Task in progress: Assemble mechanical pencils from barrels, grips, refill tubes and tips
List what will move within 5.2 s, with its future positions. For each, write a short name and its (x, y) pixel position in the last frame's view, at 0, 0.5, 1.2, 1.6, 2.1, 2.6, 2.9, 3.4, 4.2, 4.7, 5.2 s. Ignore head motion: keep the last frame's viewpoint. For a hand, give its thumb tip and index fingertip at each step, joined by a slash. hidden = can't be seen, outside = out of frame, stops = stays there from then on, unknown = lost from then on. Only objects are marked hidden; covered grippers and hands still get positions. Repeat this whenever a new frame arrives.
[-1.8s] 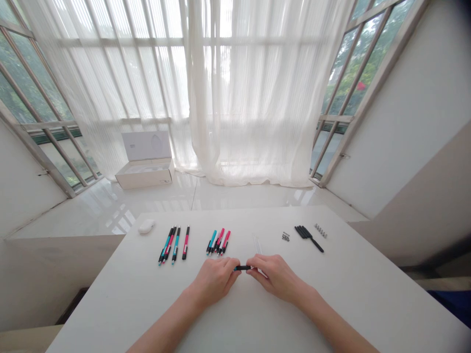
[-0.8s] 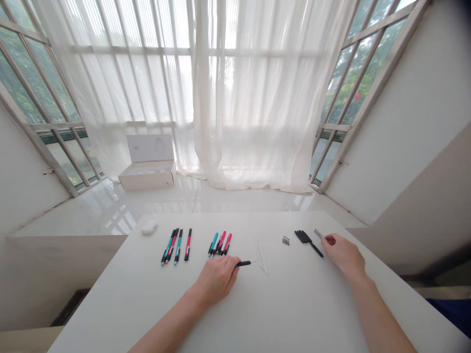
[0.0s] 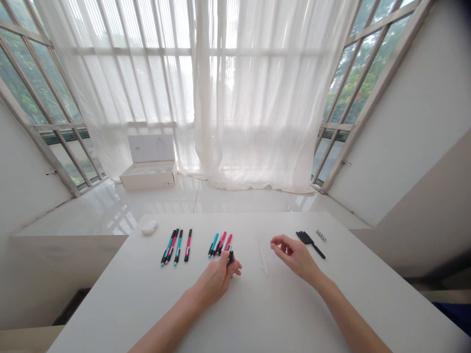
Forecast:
teal pencil with black grip: (230, 261) (231, 262) (233, 263) (234, 265) (234, 267) (234, 265) (234, 265) (235, 266) (236, 268) (238, 265) (200, 232)
silver cone tip: (272, 243) (260, 257) (252, 263) (252, 265) (251, 268) (250, 266) (250, 265) (251, 267) hidden hidden (202, 218)
left hand: (234, 266)/(236, 267) (235, 266)/(238, 266) (237, 269)/(241, 266) (236, 271)/(243, 266) (238, 273)/(243, 266) (237, 270)/(239, 270) (237, 270)/(239, 271) (238, 270)/(238, 272) (239, 272)/(239, 275) (239, 269)/(241, 271) (197, 237)/(204, 233)
right hand: (273, 246)/(273, 248) (262, 258)/(261, 259) (252, 266)/(252, 269) (252, 267)/(251, 270) (252, 267)/(255, 277) (253, 270)/(253, 272) (253, 269)/(250, 270) (253, 269)/(255, 276) (253, 269)/(257, 280) (253, 265)/(262, 279) (264, 252)/(273, 267)

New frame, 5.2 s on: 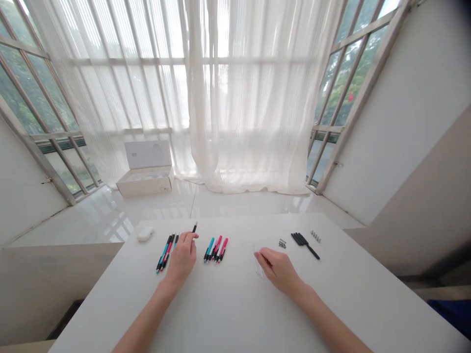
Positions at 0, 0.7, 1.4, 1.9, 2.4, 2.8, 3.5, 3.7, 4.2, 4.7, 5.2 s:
teal pencil with black grip: (191, 237) (187, 245) (186, 251) stops
teal pencil barrel: (209, 248) (209, 248) (203, 247) (217, 252) (230, 271) (231, 271) (234, 273) (234, 275) (235, 276) hidden hidden
thin white refill tube: hidden (262, 261) (271, 266) (268, 251) (257, 256) (255, 260) (245, 271) (243, 273) (241, 276) (241, 279) (238, 272)
left hand: (192, 242)/(199, 238) (194, 247)/(197, 243) (201, 250)/(203, 249) (218, 254)/(220, 260) (228, 275)/(232, 276) (229, 275)/(232, 275) (232, 277)/(234, 277) (232, 278)/(235, 278) (233, 279)/(235, 281) (234, 281)/(236, 285) (229, 273)/(230, 281)
right hand: (259, 255)/(268, 269) (262, 256)/(258, 259) (270, 253)/(273, 258) (273, 251)/(272, 259) (263, 255)/(266, 255) (259, 258)/(262, 259) (248, 273)/(248, 275) (245, 274)/(246, 277) (240, 278)/(242, 283) (239, 286)/(241, 289) (285, 246)/(280, 249)

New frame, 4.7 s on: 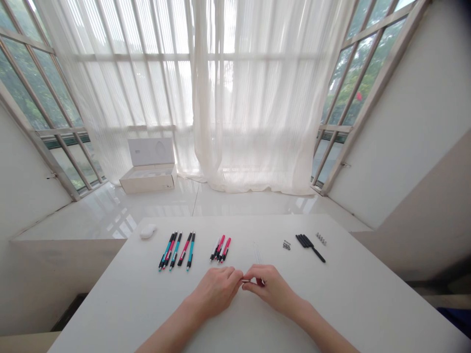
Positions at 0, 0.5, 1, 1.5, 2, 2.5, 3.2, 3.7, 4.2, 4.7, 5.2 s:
thin white refill tube: (244, 280) (241, 273) (241, 271) (243, 275) (242, 276) (243, 276) (243, 275) (242, 273) (243, 277) hidden hidden
small metal spring: hidden (286, 245) (275, 253) (249, 275) (245, 276) (243, 277) (243, 275) (243, 273) (243, 277) hidden hidden
black pencil grip: (319, 256) (319, 256) (319, 256) (319, 256) (319, 256) (319, 256) (319, 256) (262, 268) (255, 276) (248, 277) (248, 277)
left hand: (237, 282)/(239, 286) (232, 273)/(233, 282) (232, 271)/(232, 279) (235, 275)/(235, 282) (238, 278)/(239, 280) (239, 279)/(238, 284) (236, 276)/(237, 282) (235, 276)/(235, 282) (237, 278)/(237, 283) (239, 280)/(240, 279) (241, 281)/(241, 279)
right hand: (242, 287)/(243, 290) (289, 248)/(284, 250) (279, 254)/(278, 258) (253, 277)/(252, 281) (248, 278)/(246, 281) (245, 280)/(246, 282) (318, 249)/(324, 254) (263, 270)/(262, 272) (255, 280)/(254, 281) (247, 280)/(245, 282) (245, 280)/(244, 281)

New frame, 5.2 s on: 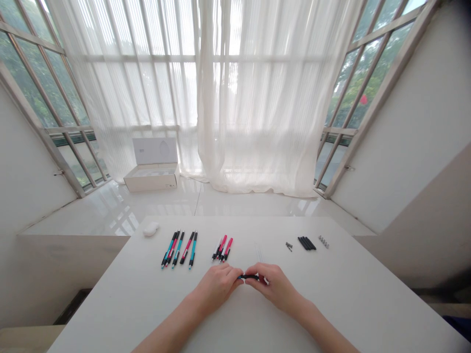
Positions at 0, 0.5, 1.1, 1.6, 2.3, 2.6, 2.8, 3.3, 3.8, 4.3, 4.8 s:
small metal spring: hidden hidden hidden hidden hidden hidden (290, 249) (289, 248) (288, 249) (284, 254) (283, 259)
right hand: (246, 280)/(245, 281) (247, 278)/(244, 274) (251, 273)/(255, 287) (250, 276)/(251, 283) (250, 279)/(248, 281) (271, 250)/(270, 253) (308, 236)/(307, 238) (291, 248)/(294, 255) (293, 250)/(291, 254) (286, 254)/(287, 259) (329, 241)/(330, 243)

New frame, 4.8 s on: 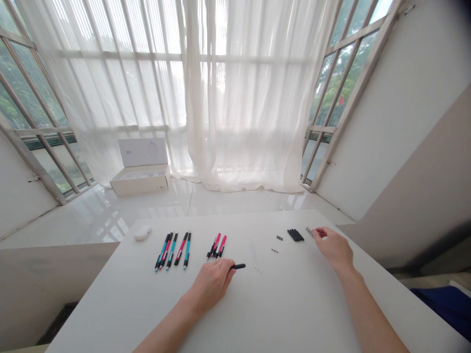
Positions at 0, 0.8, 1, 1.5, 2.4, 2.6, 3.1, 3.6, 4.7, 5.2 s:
black pencil grip: (238, 267) (224, 253) (230, 256) (239, 270) (238, 269) (240, 267) (241, 267) (239, 270) (289, 250) (289, 250)
left hand: (232, 271)/(233, 272) (225, 261)/(229, 261) (226, 262)/(231, 261) (236, 274)/(235, 276) (235, 275)/(236, 272) (233, 273)/(237, 270) (234, 271)/(236, 272) (235, 275)/(238, 273) (231, 271)/(233, 274) (235, 272)/(232, 279)
right hand: (315, 232)/(316, 233) (314, 237)/(316, 239) (310, 228)/(311, 233) (245, 268)/(251, 284) (244, 269)/(245, 275) (244, 274)/(243, 269) (247, 272)/(243, 272) (243, 269)/(245, 278) (294, 251)/(295, 252) (292, 254)/(288, 253)

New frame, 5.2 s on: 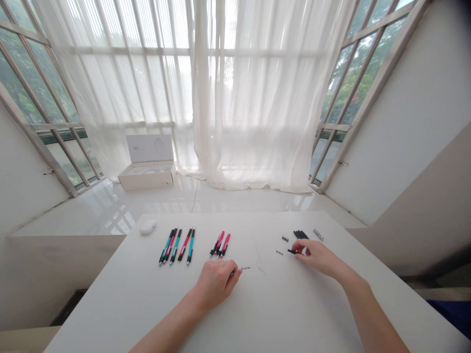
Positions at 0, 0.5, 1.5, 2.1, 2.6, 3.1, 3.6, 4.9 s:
teal pencil barrel: hidden (225, 260) (224, 263) (227, 269) (233, 270) stops
thin white refill tube: (245, 269) (235, 254) (236, 257) (239, 266) hidden hidden hidden hidden
small metal spring: (247, 268) (238, 252) (238, 256) (241, 266) hidden hidden hidden hidden
black pencil grip: (294, 252) (295, 254) (260, 255) (253, 264) (244, 268) (243, 271) (242, 266) (241, 267)
left hand: (238, 271)/(235, 278) (233, 258)/(234, 262) (233, 261)/(232, 270) (233, 269)/(235, 273) (236, 276)/(240, 273) (236, 275)/(238, 273) (234, 271)/(237, 269) (234, 271)/(236, 272)
right hand: (298, 256)/(294, 254) (298, 257)/(296, 256) (262, 259)/(258, 258) (254, 270)/(249, 268) (243, 272)/(241, 273) (243, 269)/(246, 279) (246, 269)/(245, 270) (247, 272)/(245, 271)

